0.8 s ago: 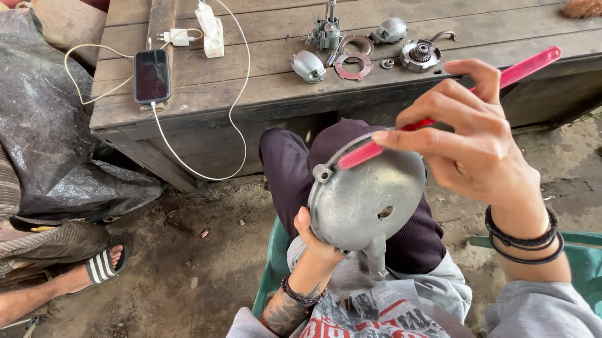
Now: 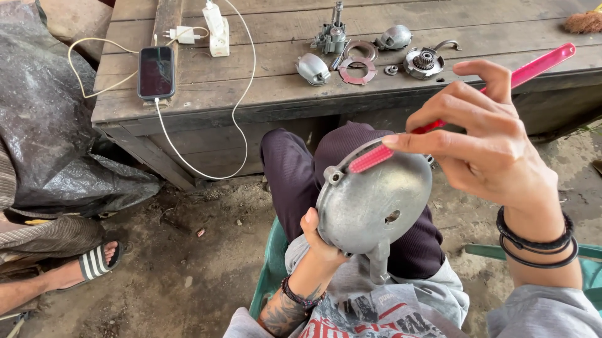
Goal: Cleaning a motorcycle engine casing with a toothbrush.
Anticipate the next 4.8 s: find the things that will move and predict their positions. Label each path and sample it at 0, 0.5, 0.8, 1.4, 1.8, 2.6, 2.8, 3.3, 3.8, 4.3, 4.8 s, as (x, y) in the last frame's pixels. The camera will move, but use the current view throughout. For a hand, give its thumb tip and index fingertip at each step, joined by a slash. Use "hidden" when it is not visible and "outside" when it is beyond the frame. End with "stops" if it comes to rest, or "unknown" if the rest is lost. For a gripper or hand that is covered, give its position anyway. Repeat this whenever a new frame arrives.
large round silver engine casing: (376, 199) (375, 193) (376, 195) (375, 184) (367, 184) (327, 180) (271, 178) (295, 150) (277, 98) (299, 79) (314, 72)
pink toothbrush: (461, 109) (445, 154) (442, 142) (435, 186) (452, 208) (511, 76) (464, 47) (404, 9) (329, 67) (388, 58) (473, 31)
small silver domed cover: (313, 69) (313, 69) (313, 69) (313, 69) (313, 69) (313, 69) (313, 69) (313, 69) (309, 66) (363, 58) (459, 41)
left hand: (311, 207)/(352, 197) (316, 206)/(368, 185) (316, 204)/(358, 199) (311, 198)/(353, 192) (299, 183)/(343, 166) (278, 172)/(318, 157) (251, 167)/(286, 158) (252, 143)/(275, 141) (243, 92)/(261, 91) (271, 68)/(286, 75) (290, 61)/(303, 71)
right hand: (444, 116)/(390, 142) (379, 186)/(359, 201) (365, 186)/(352, 198) (359, 236)/(348, 232) (383, 249)/(375, 244) (471, 85)/(463, 75) unknown

